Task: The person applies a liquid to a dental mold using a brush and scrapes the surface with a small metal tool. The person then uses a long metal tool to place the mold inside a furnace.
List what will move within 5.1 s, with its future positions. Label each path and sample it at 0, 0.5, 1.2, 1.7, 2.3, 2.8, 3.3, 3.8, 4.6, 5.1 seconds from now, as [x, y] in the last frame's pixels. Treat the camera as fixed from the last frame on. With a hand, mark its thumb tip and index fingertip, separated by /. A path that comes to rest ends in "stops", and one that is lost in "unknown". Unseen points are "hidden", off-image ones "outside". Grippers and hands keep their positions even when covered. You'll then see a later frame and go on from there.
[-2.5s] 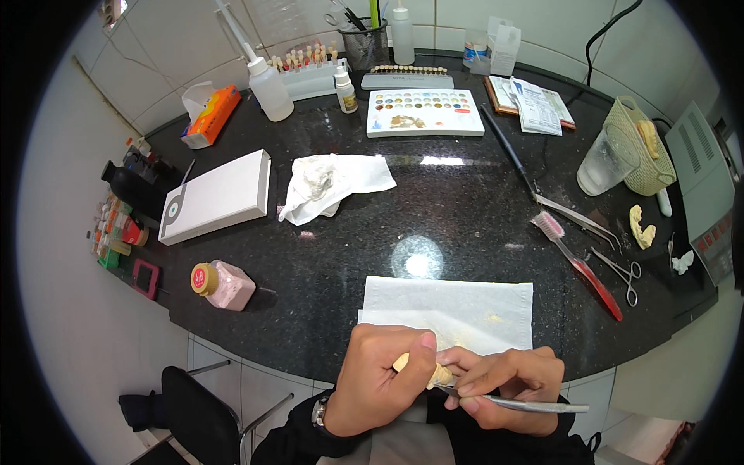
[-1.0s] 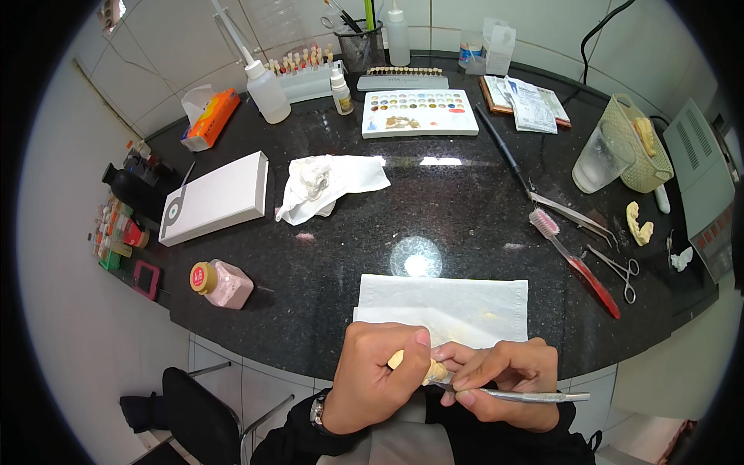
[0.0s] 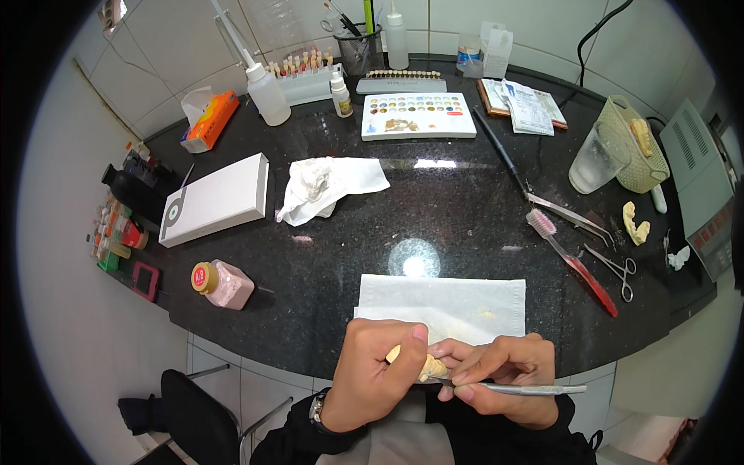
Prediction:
yellow dental mold: [428, 366] [427, 365] [426, 366] [426, 366] [425, 363] [405, 315] [359, 311] [378, 305] stops
metal scalpel: [508, 389] [504, 390] [503, 389] [503, 389] [503, 388] [552, 366] [607, 327] [613, 321] [539, 388] [541, 387]
red toothbrush with pink bristles: [573, 262] [573, 262] [573, 262] [573, 262] [573, 262] [573, 262] [564, 257] [586, 236] [462, 325] [464, 339]
left hand: [428, 329]/[426, 358] [426, 327]/[426, 356] [424, 329]/[424, 355] [425, 326]/[427, 354] [425, 325]/[425, 357] [421, 333]/[395, 326] [316, 304]/[365, 318] [339, 303]/[378, 321] stops
right hand: [458, 387]/[465, 383] [451, 390]/[457, 385] [449, 391]/[459, 385] [449, 392]/[458, 385] [454, 392]/[453, 384] [513, 340]/[520, 330] [601, 281]/[597, 278] [605, 278]/[598, 274] [496, 349]/[493, 336] [493, 356]/[493, 339]

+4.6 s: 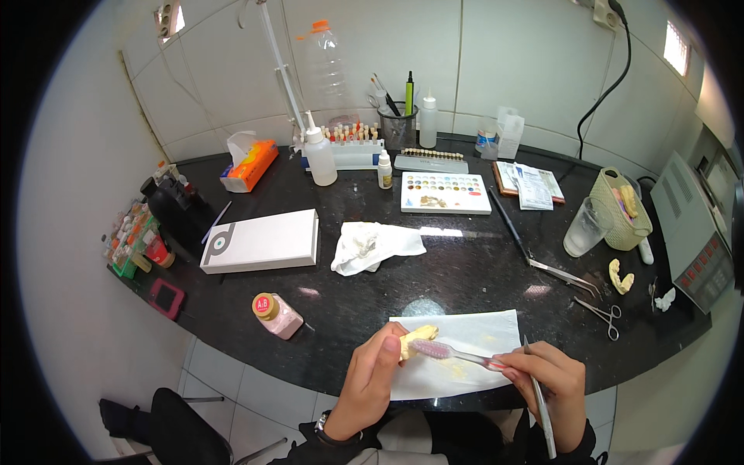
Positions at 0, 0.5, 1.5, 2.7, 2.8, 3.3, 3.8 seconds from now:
yellow dental mold: [416, 339] [415, 341] [418, 343] [394, 343] [397, 341] [409, 343] [402, 342]
metal scalpel: [539, 399] [541, 400] [540, 396] [625, 364] [621, 363] [627, 365] [627, 357]
red toothbrush with pink bristles: [477, 359] [477, 371] [478, 377] [562, 321] stops
left hand: [389, 334]/[408, 353] [389, 335]/[409, 355] [389, 333]/[411, 355] [364, 321]/[396, 353] [366, 320]/[392, 355] [393, 340]/[414, 346] [364, 317]/[405, 360]
right hand: [505, 372]/[503, 360] [503, 379]/[502, 365] [504, 378]/[499, 364] [623, 327]/[613, 334] [622, 327]/[612, 324] [620, 329]/[615, 336] [639, 329]/[613, 320]

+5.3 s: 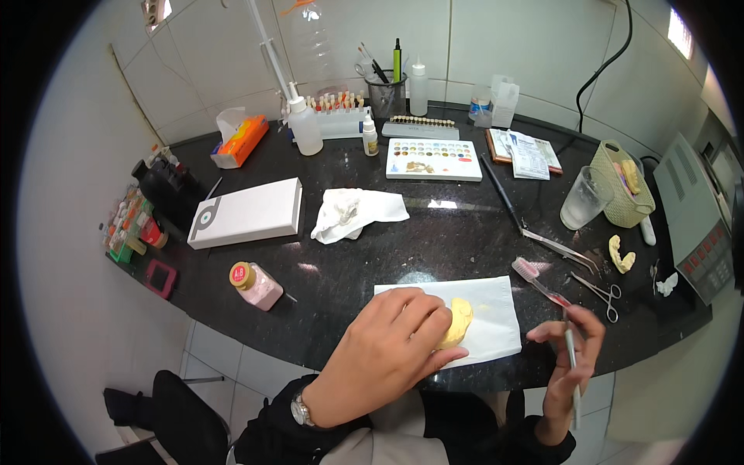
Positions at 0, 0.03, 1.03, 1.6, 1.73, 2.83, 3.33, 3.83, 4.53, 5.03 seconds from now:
yellow dental mold: [457, 322] [457, 322] [419, 344] [425, 355] [426, 346] [433, 364] [430, 366] [429, 363] stops
metal scalpel: [573, 366] [571, 368] [555, 351] [497, 349] [497, 350] [504, 377] [530, 364] [512, 374] [499, 399] [480, 397]
left hand: [458, 357]/[443, 320] [457, 357]/[443, 319] [406, 347]/[414, 336] [423, 382]/[432, 353] [428, 391]/[436, 359] [438, 388]/[435, 349] [440, 384]/[441, 353] [443, 382]/[443, 354] [441, 377]/[436, 351] [440, 374]/[431, 351]
right hand: [586, 364]/[561, 320] [596, 373]/[571, 315] [556, 379]/[524, 339] [436, 357]/[440, 326] [435, 356]/[455, 306] [446, 381]/[467, 365] [576, 373]/[521, 329] [476, 373]/[489, 352] [460, 396]/[472, 378] [448, 391]/[465, 370]

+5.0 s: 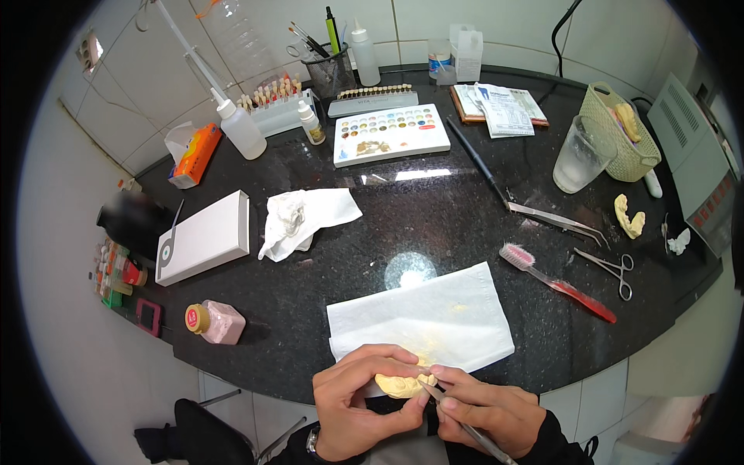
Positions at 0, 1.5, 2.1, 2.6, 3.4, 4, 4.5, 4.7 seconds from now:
right hand: [433, 417]/[446, 402] [434, 403]/[445, 396] [430, 404]/[440, 393] [430, 403]/[441, 393] [431, 404]/[446, 392] [433, 402]/[445, 392] [432, 403]/[442, 390] [432, 399]/[441, 386]

